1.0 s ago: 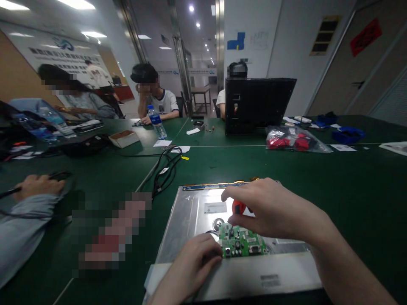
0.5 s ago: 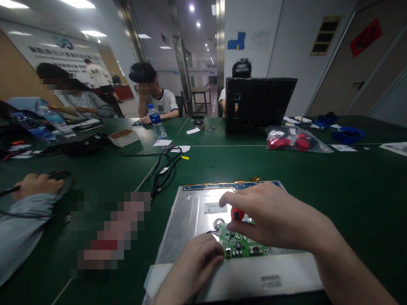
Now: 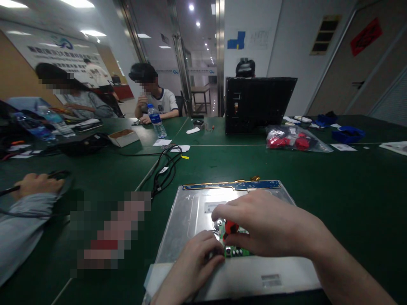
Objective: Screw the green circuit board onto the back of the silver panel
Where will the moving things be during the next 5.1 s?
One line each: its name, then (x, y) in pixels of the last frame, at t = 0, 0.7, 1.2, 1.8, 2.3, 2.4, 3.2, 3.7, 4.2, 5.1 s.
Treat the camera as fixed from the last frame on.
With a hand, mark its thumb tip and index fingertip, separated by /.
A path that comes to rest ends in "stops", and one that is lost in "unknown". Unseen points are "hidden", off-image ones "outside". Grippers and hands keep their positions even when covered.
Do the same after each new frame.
red-handled screwdriver: (230, 230) (228, 234) (227, 234) (226, 235) (225, 233) (226, 235) (226, 241) stops
right hand: (228, 240)/(225, 234) (227, 245)/(221, 235) (227, 245)/(222, 236) (226, 244)/(224, 236) (227, 244)/(225, 235) (231, 247)/(226, 239) (232, 245)/(226, 243) (231, 243)/(225, 239) (233, 244)/(226, 241) (228, 241)/(225, 238)

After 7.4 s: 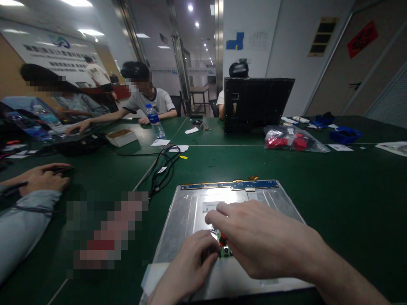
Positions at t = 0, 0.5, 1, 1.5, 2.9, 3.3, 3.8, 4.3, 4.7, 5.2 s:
right hand: (232, 244)/(219, 237) (223, 240)/(219, 234) (229, 243)/(221, 237) (228, 249)/(221, 242) (226, 247)/(222, 241) (222, 241)/(220, 235) (220, 254)/(216, 236) (226, 241)/(221, 233) (222, 248)/(222, 237) (228, 244)/(218, 238)

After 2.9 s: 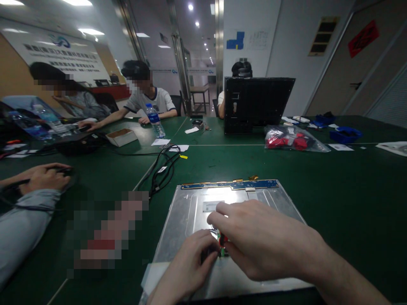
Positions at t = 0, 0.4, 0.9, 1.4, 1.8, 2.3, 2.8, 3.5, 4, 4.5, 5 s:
right hand: (226, 247)/(222, 241) (222, 241)/(220, 235) (220, 254)/(216, 235) (226, 240)/(221, 232) (222, 248)/(222, 236) (228, 243)/(218, 238) (228, 248)/(223, 239) (226, 237)/(221, 233) (222, 239)/(221, 236) (226, 243)/(222, 241) (221, 240)/(223, 237)

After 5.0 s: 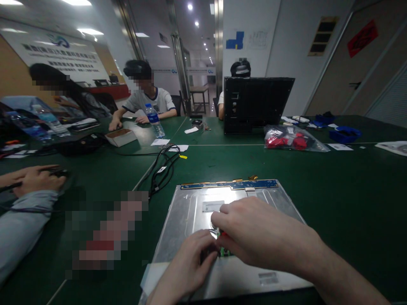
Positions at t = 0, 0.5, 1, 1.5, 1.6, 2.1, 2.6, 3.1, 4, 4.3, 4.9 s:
right hand: (220, 239)/(223, 237) (225, 238)/(220, 237) (224, 246)/(224, 241) (220, 243)/(221, 237) (219, 245)/(222, 236) (227, 248)/(220, 237) (221, 240)/(224, 228) (226, 240)/(220, 236) (222, 239)/(220, 237) (219, 239)/(225, 233) (223, 238)/(221, 233)

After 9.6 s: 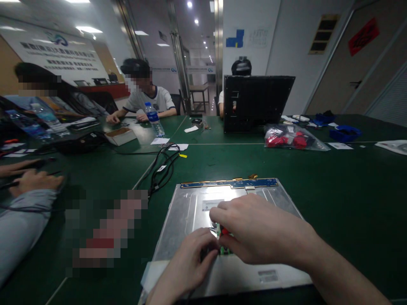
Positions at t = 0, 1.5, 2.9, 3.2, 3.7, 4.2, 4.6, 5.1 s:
right hand: (224, 240)/(223, 234) (219, 238)/(220, 232) (224, 240)/(218, 233) (218, 238)/(223, 234) (225, 242)/(220, 236) (223, 238)/(224, 235) (209, 238)/(225, 235) (229, 242)/(218, 238)

